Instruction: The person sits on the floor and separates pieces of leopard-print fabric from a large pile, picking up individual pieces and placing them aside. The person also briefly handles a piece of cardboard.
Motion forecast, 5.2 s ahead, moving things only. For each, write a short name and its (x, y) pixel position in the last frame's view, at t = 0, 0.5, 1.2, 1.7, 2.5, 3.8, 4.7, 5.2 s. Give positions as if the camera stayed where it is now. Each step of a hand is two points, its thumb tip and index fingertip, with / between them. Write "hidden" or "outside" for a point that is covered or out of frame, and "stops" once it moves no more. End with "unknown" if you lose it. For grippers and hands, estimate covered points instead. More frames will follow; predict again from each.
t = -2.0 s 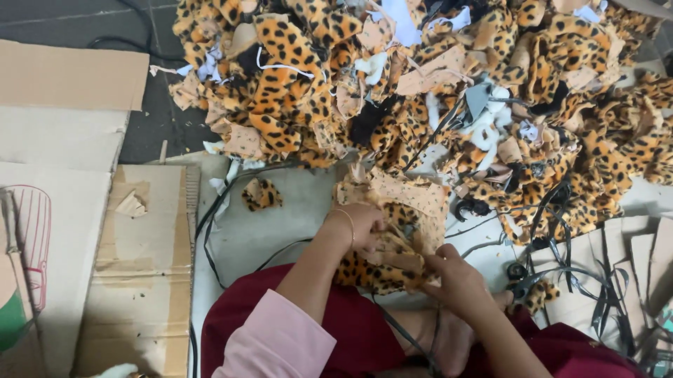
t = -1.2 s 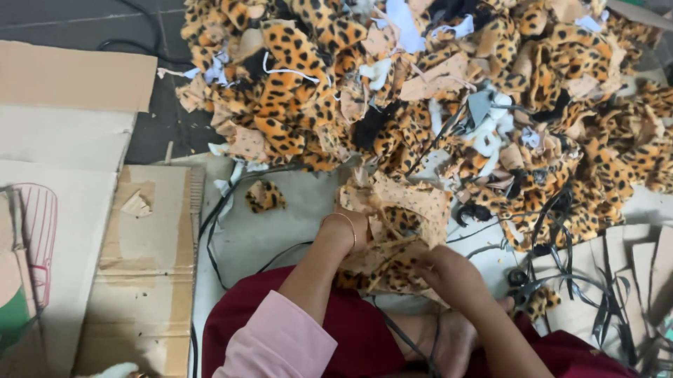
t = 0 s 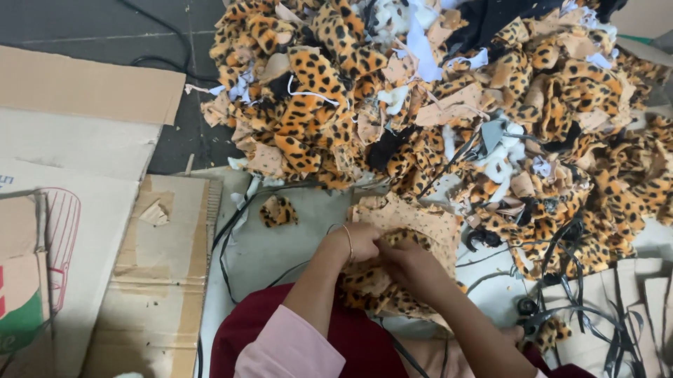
crumpled leopard-print scrap: (342, 170) (338, 167) (343, 137) (320, 156) (432, 238) (413, 232) (402, 236) (392, 233)
left hand: (372, 254)/(374, 250) (334, 171)/(327, 163) (333, 162)/(313, 151) (316, 172)/(308, 146) (390, 236)/(411, 242) (390, 247)/(389, 245) (381, 237)/(385, 231) (371, 205)/(366, 201)
right hand: (388, 268)/(379, 258) (346, 188)/(328, 162) (376, 142)/(378, 136) (349, 178)/(340, 149) (458, 245)/(443, 230) (426, 230)/(429, 227) (412, 247)/(406, 227) (402, 244)/(398, 223)

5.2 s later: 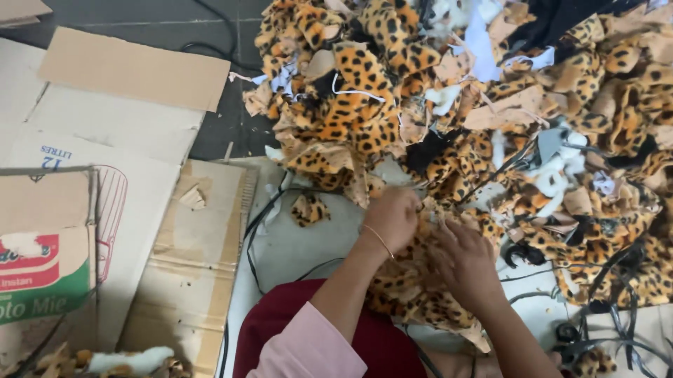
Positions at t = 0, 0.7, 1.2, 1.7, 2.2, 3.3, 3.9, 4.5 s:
wide leopard-print piece with tan backing: (334, 165) (389, 164) (371, 181) stops
white and leopard-print fleece scrap: (309, 209) (309, 209) (307, 186) (306, 161) (307, 137) (428, 240) stops
narrow tan-backed leopard scrap: hidden hidden hidden hidden hidden hidden (493, 231) (516, 233)
left hand: (407, 210)/(402, 207) (379, 156)/(344, 140) (253, 154)/(227, 143) (238, 158)/(225, 151) (316, 139)/(318, 131) (423, 243)/(422, 234) (414, 243)/(418, 240) (415, 237)/(418, 243)
right hand: (436, 254)/(434, 231) (390, 168)/(389, 166) (327, 212)/(326, 205) (325, 166)/(318, 144) (313, 179)/(304, 154) (449, 279)/(448, 260) (507, 250)/(493, 238) (527, 240)/(520, 247)

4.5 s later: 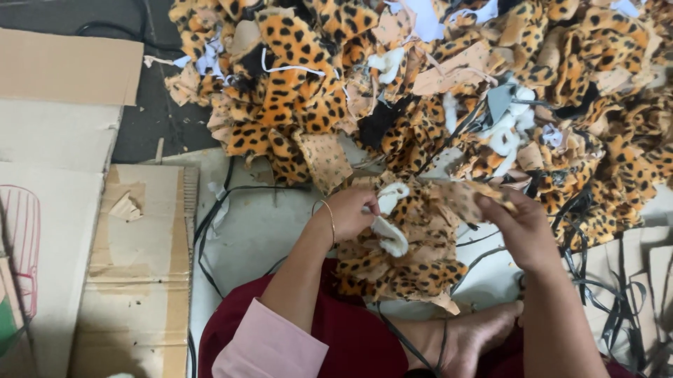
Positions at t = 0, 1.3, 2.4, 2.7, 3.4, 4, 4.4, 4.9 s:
white and leopard-print fleece scrap: (388, 217) (386, 217) (381, 210) (373, 220) (374, 218) (374, 200) (372, 217) (371, 219)
narrow tan-backed leopard scrap: (471, 197) (417, 197) (425, 202) (425, 202) hidden hidden hidden hidden
left hand: (374, 213)/(378, 219) (373, 217)/(375, 214) (365, 205)/(371, 194) (372, 204)/(373, 185) (379, 227)/(386, 217) (389, 229)/(400, 214) (388, 230)/(393, 212) (380, 224)/(389, 212)
right hand: (482, 203)/(477, 210) (436, 213)/(428, 195) (386, 248)/(389, 218) (377, 252)/(377, 241) (433, 235)/(427, 215) (425, 291)/(434, 272) (430, 274)/(433, 251) (444, 263)/(452, 256)

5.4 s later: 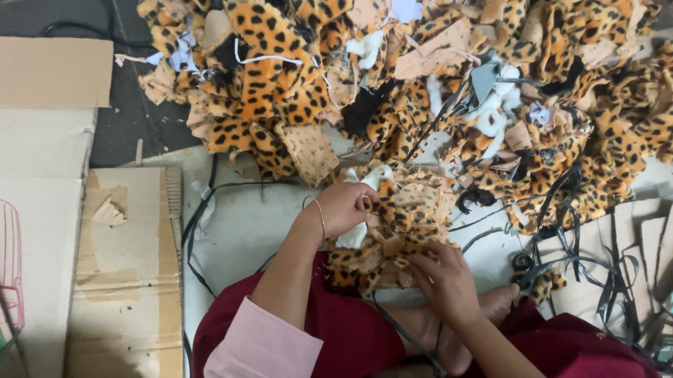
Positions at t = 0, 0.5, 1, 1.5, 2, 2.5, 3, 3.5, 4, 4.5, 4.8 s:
wide leopard-print piece with tan backing: (310, 153) (310, 153) (310, 153) (310, 152) (420, 199) (462, 233) (421, 200) (408, 194) (408, 194) (387, 197) (387, 197)
white and leopard-print fleece scrap: (360, 210) (358, 211) (361, 197) (354, 209) (350, 233) stops
small leopard-print scrap: hidden hidden hidden hidden (314, 158) (314, 158) (314, 158) (314, 158) (314, 158) (317, 157) (315, 140)
left hand: (369, 214)/(376, 201) (368, 214)/(375, 201) (374, 221)/(381, 211) (312, 162)/(297, 150) (412, 211)/(407, 169) (406, 273)/(435, 194) (379, 210)/(385, 180) (354, 201)/(376, 185) (365, 208)/(382, 203) (311, 155)/(319, 144) (299, 148)/(305, 131)
right hand: (410, 269)/(412, 258) (415, 278)/(412, 266) (393, 267)/(385, 246) (371, 200)/(362, 194) (437, 213)/(434, 201) (514, 243)/(501, 216) (453, 212)/(461, 211) (447, 210)/(467, 193) (377, 248)/(385, 207) (355, 191)/(350, 178) (329, 176)/(313, 161)

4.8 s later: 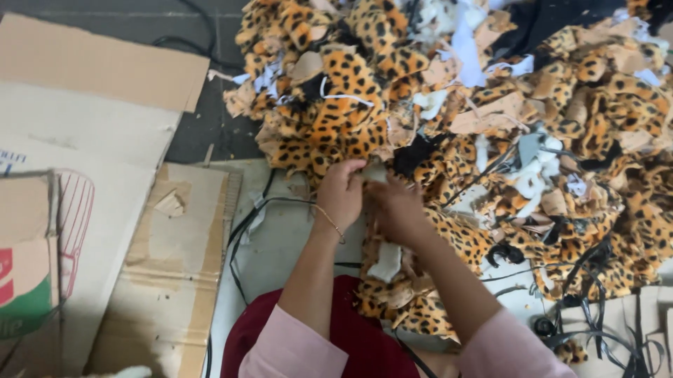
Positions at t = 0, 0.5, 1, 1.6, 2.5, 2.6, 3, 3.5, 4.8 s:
small leopard-print scrap: (370, 173) (461, 242) (488, 290) (462, 288) (459, 276) (457, 283) (431, 287) (431, 287) hidden
leopard-print fabric strip: (336, 181) (336, 181) (336, 181) (336, 181) (336, 181) (336, 181) (336, 169) (345, 159) (459, 253)
left hand: (358, 178)/(366, 164) (454, 260)/(445, 247) (433, 272)/(440, 249) (421, 251)/(426, 229) (407, 242)/(410, 221) (407, 235)/(412, 218) (355, 192)/(360, 187) (349, 173)/(351, 170) (440, 243)/(440, 216)
right hand: (375, 207)/(363, 191) (485, 240)/(489, 229) (504, 299)/(498, 266) (480, 300)/(474, 272) (462, 279)/(475, 263) (467, 279)/(474, 265) (439, 294)/(434, 289) (450, 278)/(447, 262) (478, 285)/(477, 277)

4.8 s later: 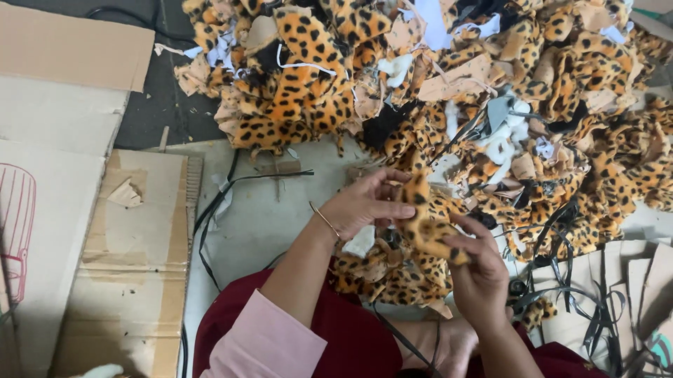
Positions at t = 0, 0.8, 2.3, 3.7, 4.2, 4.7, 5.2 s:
leopard-print fabric strip: (426, 220) (402, 244) (401, 236) (394, 247) (394, 247) hidden hidden
orange leopard-print piece: hidden hidden (417, 152) (417, 154) (487, 193) (441, 279) (427, 292)
left hand: (409, 213)/(409, 185) (378, 236)/(353, 231) (389, 252)/(392, 240) (390, 197)/(378, 158) (397, 174)/(415, 186) (411, 264)/(430, 245) (402, 301)/(404, 267)
right hand: (448, 252)/(446, 244) (426, 261)/(438, 245) (407, 242)/(406, 220) (422, 169)/(422, 160) (531, 223)/(516, 228) (486, 295)/(480, 286) (462, 289)/(467, 267)

